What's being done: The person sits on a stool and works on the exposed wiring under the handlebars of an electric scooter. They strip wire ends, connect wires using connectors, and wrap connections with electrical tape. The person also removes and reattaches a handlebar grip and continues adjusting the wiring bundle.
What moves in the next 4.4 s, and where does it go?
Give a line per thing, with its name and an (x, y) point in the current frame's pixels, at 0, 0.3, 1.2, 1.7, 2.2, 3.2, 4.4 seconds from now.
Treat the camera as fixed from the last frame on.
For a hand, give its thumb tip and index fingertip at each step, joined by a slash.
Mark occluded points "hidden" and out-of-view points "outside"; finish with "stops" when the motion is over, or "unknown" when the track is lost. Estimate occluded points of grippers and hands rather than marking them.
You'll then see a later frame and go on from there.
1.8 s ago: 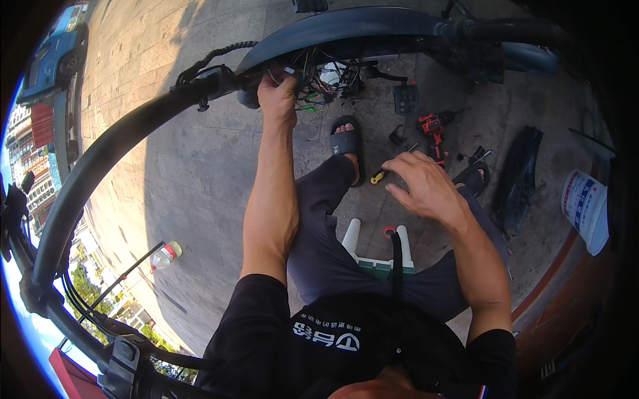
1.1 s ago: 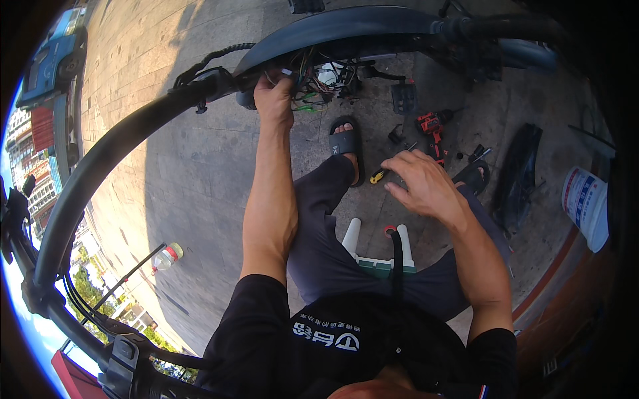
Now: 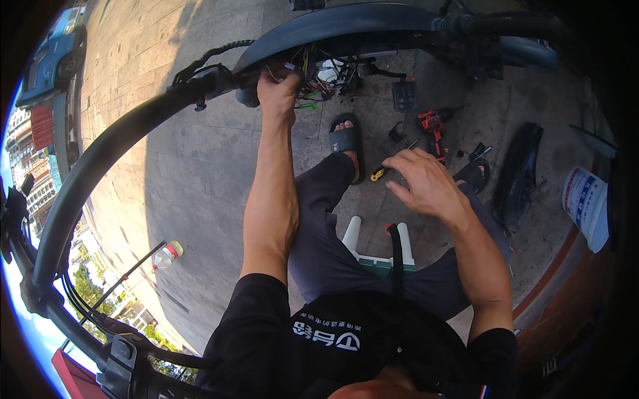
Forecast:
multicolored wire bundle with white connectors: (304, 76) (303, 75) (295, 78) (299, 79) (291, 79) stops
left hand: (298, 72)/(286, 62) (295, 74)/(284, 62) (281, 77)/(278, 73) (293, 80)/(292, 79) (272, 69)/(270, 71) (277, 70)/(277, 67) (270, 67)/(268, 68)
right hand: (392, 186)/(390, 164) (393, 186)/(389, 165) (392, 186)/(387, 165) (392, 186)/(389, 166) (393, 187)/(391, 167) (302, 92)/(290, 69) (303, 70)/(299, 59)

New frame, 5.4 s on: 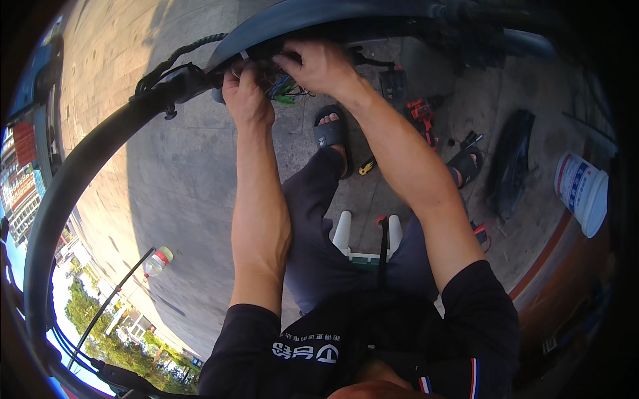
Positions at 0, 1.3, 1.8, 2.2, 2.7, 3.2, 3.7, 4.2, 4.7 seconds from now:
multicolored wire bundle with white connectors: (272, 78) (275, 81) (275, 81) (275, 80) (279, 82) (280, 81) (285, 82) (287, 83) (280, 84)
left hand: (252, 61)/(250, 60) (250, 67)/(248, 63) (254, 77)/(249, 70) (250, 73)/(250, 66) (254, 73)/(259, 64) (263, 80)/(261, 67) (269, 75)/(274, 68) (275, 78)/(273, 70) (264, 79)/(259, 72)

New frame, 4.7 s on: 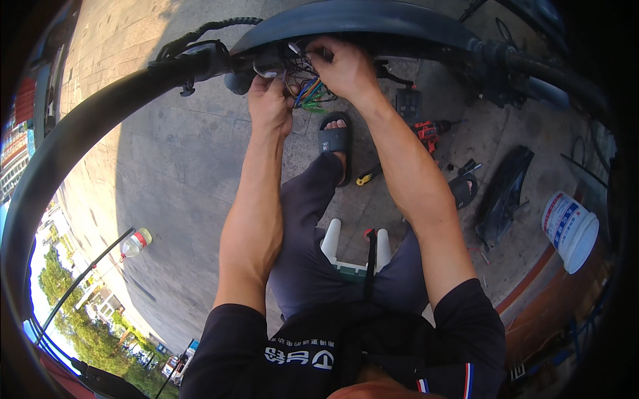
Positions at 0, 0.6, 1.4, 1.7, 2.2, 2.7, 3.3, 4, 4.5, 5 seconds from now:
right hand: (310, 55)/(310, 48) (308, 55)/(308, 49) (309, 55)/(308, 49) (307, 59)/(301, 52) (307, 57)/(306, 50) (313, 46)/(313, 40) (316, 54)/(315, 42) (364, 193)/(362, 175) (394, 222)/(393, 207) (386, 217)/(385, 201)

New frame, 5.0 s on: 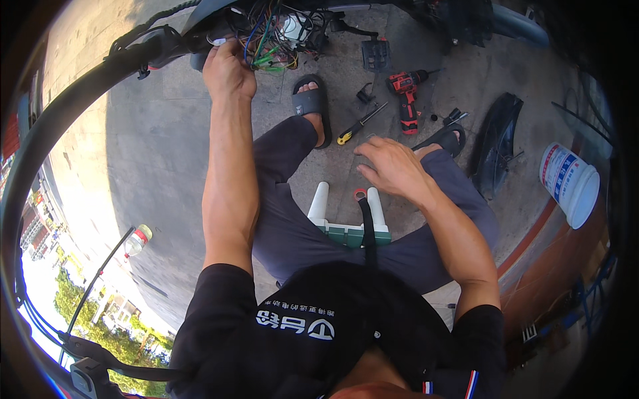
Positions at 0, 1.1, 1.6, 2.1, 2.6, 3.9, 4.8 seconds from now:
left hand: (232, 40)/(233, 34) (246, 31)/(245, 29) (247, 32)/(245, 28) (237, 43)/(236, 39) (232, 41)/(230, 37) (231, 40)/(231, 40) (234, 39)/(238, 37)

